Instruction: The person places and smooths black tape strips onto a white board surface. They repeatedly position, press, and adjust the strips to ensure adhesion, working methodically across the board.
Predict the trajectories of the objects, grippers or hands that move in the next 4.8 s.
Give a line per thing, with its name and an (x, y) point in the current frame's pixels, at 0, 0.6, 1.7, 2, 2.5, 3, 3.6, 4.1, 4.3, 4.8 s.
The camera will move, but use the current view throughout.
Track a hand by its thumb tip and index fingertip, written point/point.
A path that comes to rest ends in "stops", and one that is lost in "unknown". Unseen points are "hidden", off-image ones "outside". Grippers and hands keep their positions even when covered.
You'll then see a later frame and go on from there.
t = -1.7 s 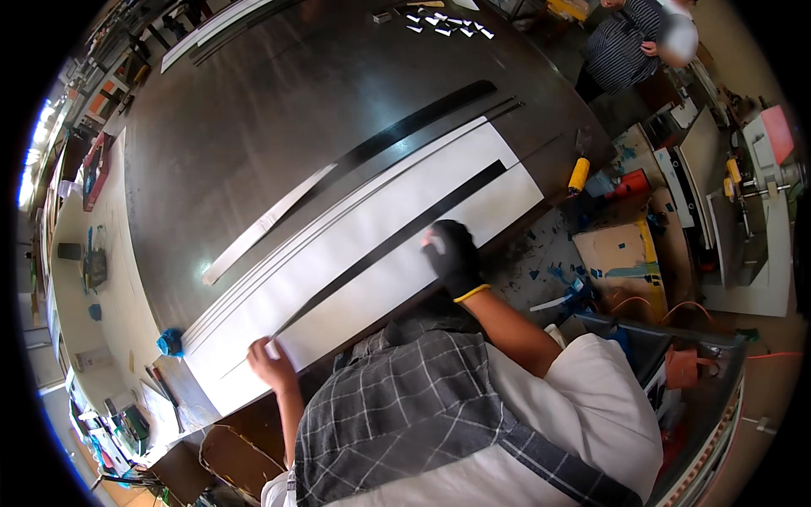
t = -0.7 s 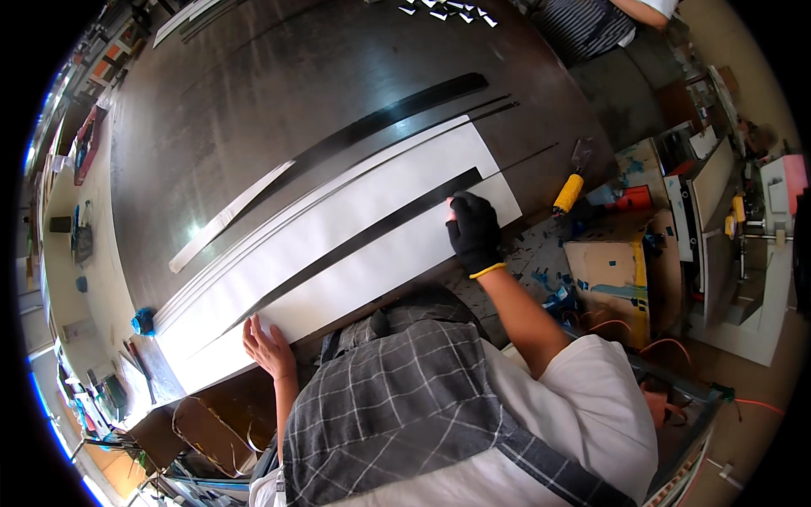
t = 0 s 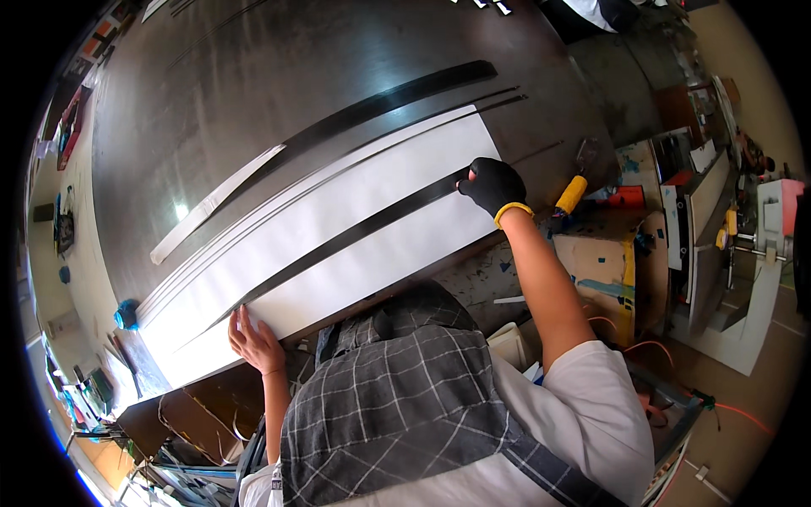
left hand: (259, 323)/(241, 307) (263, 322)/(245, 306) (269, 317)/(249, 301) (269, 317)/(249, 300) (265, 318)/(246, 302) (265, 322)/(246, 304) (265, 335)/(238, 322) (275, 327)/(256, 302) stops
right hand: (463, 185)/(477, 183) (468, 180)/(474, 181) (415, 232)/(408, 213) (383, 251)/(373, 228) (455, 198)/(452, 182) (499, 178)/(493, 165) (275, 312)/(271, 301) (216, 335)/(216, 328) (211, 340)/(210, 333) (182, 375)/(180, 371)

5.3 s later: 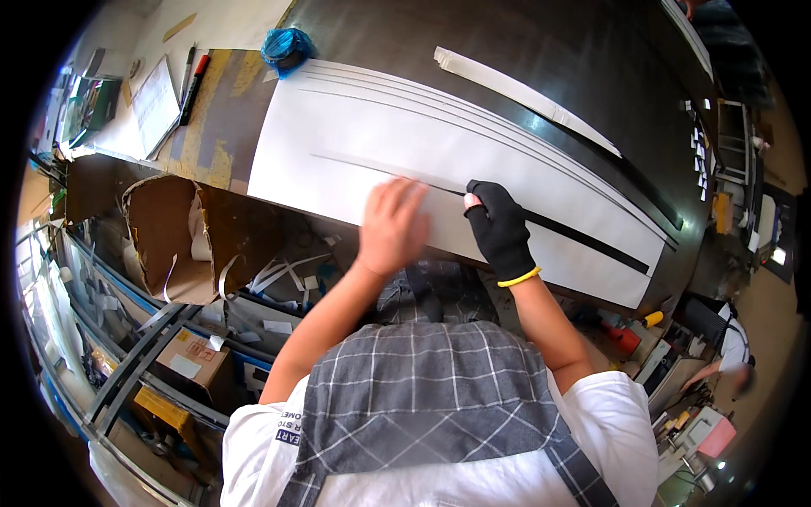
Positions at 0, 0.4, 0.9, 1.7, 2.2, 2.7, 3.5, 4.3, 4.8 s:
glossy black strip with thin rod attached: (464, 195) (464, 195) (464, 195) (464, 195) (464, 195) (464, 195) (602, 241) (605, 163) (574, 90)
left hand: (424, 218)/(427, 188) (393, 202)/(393, 172) (395, 202)/(395, 173) (304, 213)/(280, 193) (450, 226)/(464, 197) (448, 215)/(460, 193) (622, 257)/(628, 256) (663, 251)/(668, 244) (554, 263)/(558, 246)
right hand: (469, 197)/(473, 192) (422, 198)/(428, 186) (424, 204)/(429, 193) (288, 182)/(297, 172) (498, 226)/(508, 217) (597, 255)/(603, 255) (660, 275)/(662, 274) (675, 233)/(678, 234) (666, 174)/(667, 174)

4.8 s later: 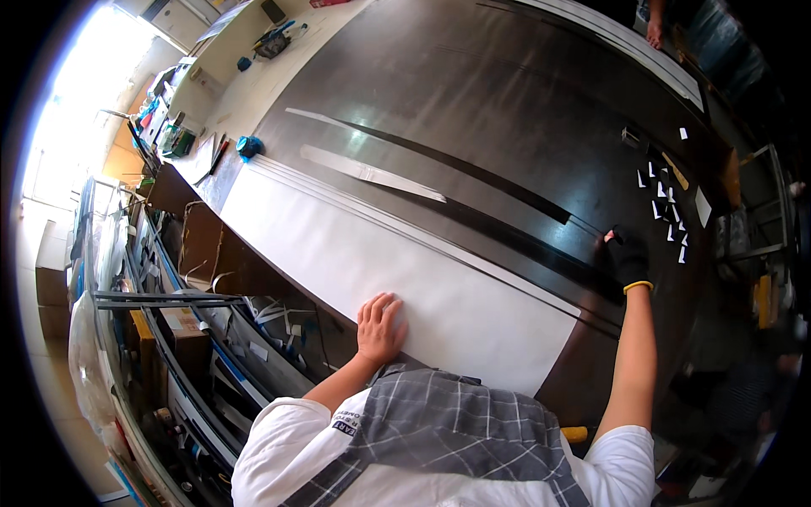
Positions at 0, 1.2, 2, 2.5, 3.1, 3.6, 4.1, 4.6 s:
glossy black tape strip: (463, 212) (463, 212) (463, 212) (463, 212) (480, 217) (474, 224) (412, 237) (378, 292)
thin black rod: (428, 245) (436, 237) (433, 274) (421, 270) stops
left hand: (403, 323)/(398, 302) (406, 319)/(402, 297) (415, 292)/(413, 265) (471, 260)/(478, 230) (487, 255)/(491, 229) (486, 257)/(487, 246) (304, 191)/(319, 176) (316, 259)/(321, 264)
right hand: (608, 236)/(612, 237) (585, 312)/(590, 310) (562, 347)/(570, 349) (615, 302)/(624, 304) (628, 291)/(623, 299) (647, 295)/(653, 286) (614, 360)/(613, 358) (549, 370)/(551, 372)

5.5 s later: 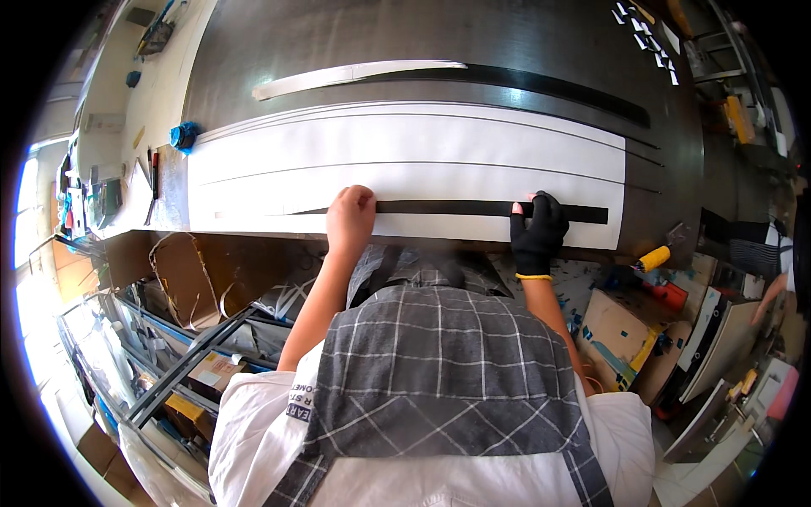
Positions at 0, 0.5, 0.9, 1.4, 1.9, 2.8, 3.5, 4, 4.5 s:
glossy black tape strip: (418, 207) (420, 206) (418, 206) (429, 208) (407, 206) (419, 207) (412, 209) (392, 223) (415, 218)
translucent backing film strip: hidden hidden (283, 210) (339, 210) (284, 213) (151, 298) hidden hidden hidden
left hand: (371, 198)/(367, 199) (378, 201)/(371, 204) (262, 209)/(260, 215) (356, 210)/(331, 206) (266, 214)/(261, 220) (130, 313)/(130, 318) (285, 267)/(286, 258) (342, 262)/(341, 251) (327, 223)/(317, 203)
right hand: (517, 206)/(533, 197) (516, 206)/(532, 198) (516, 206)/(530, 198) (518, 207)/(531, 198) (501, 207)/(532, 197) (534, 220)/(555, 211) (524, 237)/(543, 209) (544, 250)/(547, 235) (616, 253)/(616, 246)

